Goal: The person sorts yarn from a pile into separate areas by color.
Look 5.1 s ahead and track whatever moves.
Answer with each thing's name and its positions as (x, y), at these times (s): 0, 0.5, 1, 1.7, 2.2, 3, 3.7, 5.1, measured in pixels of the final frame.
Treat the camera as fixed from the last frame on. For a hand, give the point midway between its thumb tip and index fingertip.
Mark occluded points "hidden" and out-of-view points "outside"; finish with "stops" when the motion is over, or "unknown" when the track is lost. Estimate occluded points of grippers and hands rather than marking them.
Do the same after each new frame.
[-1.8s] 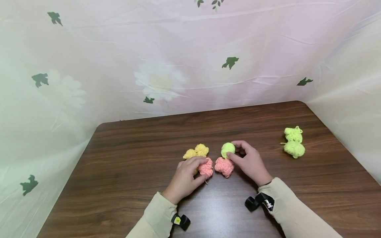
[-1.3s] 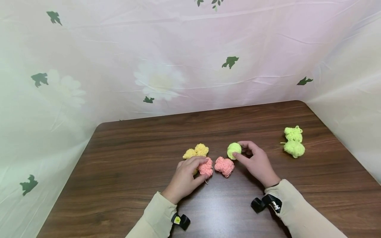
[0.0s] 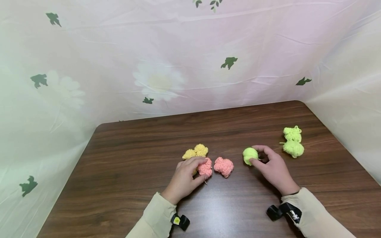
round neon green yarn ball: (250, 156) (255, 158) (261, 159) (267, 161) (274, 163) (282, 165) (289, 164) (295, 163)
right hand: (256, 155) (261, 156) (267, 157) (274, 159) (280, 161) (289, 163) (296, 163) (302, 161)

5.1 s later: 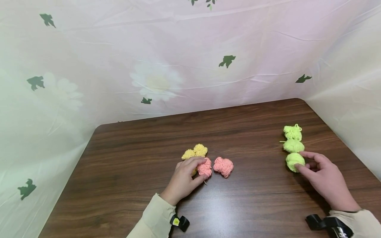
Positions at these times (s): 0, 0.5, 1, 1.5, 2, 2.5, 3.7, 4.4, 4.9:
right hand: (303, 160) (305, 160) (305, 160) (311, 157) (295, 159) (289, 160) (257, 163) (247, 163) (238, 164)

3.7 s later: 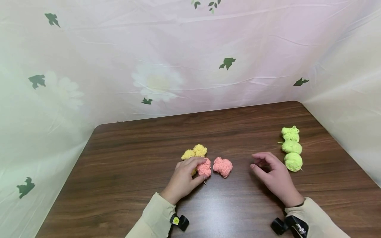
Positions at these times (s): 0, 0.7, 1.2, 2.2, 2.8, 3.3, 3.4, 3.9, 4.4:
right hand: (256, 163) (246, 163) (238, 164) (225, 164) (223, 168) stops

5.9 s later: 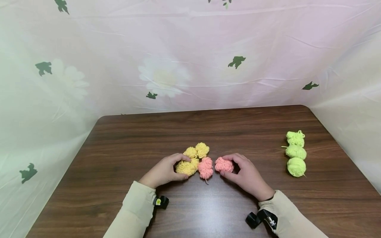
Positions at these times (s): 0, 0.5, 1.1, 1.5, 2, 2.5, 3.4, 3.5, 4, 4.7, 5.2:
long yellow yarn bundle: (187, 167) (185, 166) (181, 162) (174, 155) (167, 149) (158, 146) (145, 144) (142, 144) (134, 145) (131, 148) (127, 147)
small yellow yarn ball: (190, 152) (190, 152) (190, 152) (190, 152) (186, 152) (182, 151) (169, 147) (167, 147) (158, 145) (153, 144) (155, 144)
left hand: (192, 171) (188, 170) (184, 165) (177, 158) (170, 151) (161, 148) (147, 145) (145, 145) (136, 147) (134, 149) (132, 145)

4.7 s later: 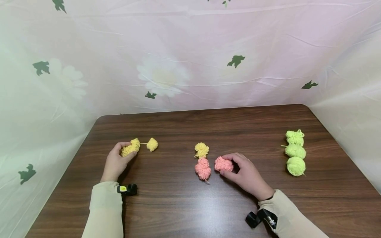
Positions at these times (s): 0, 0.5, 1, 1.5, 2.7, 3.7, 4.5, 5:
left hand: (133, 148) (131, 145) (148, 145) (152, 147) (155, 146) (160, 145) (156, 145) (149, 146)

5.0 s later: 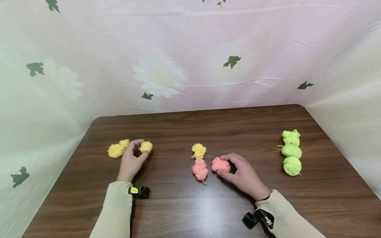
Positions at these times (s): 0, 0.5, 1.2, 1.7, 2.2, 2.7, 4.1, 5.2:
long yellow yarn bundle: (118, 149) (118, 149) (118, 149) (131, 140) (140, 137) stops
small yellow yarn ball: (146, 147) (128, 146) (114, 148) (123, 146) (132, 147) (131, 148) (134, 150) hidden
left hand: (146, 147) (127, 146) (111, 147) (122, 145) (133, 145) (132, 148) (134, 150) (154, 143)

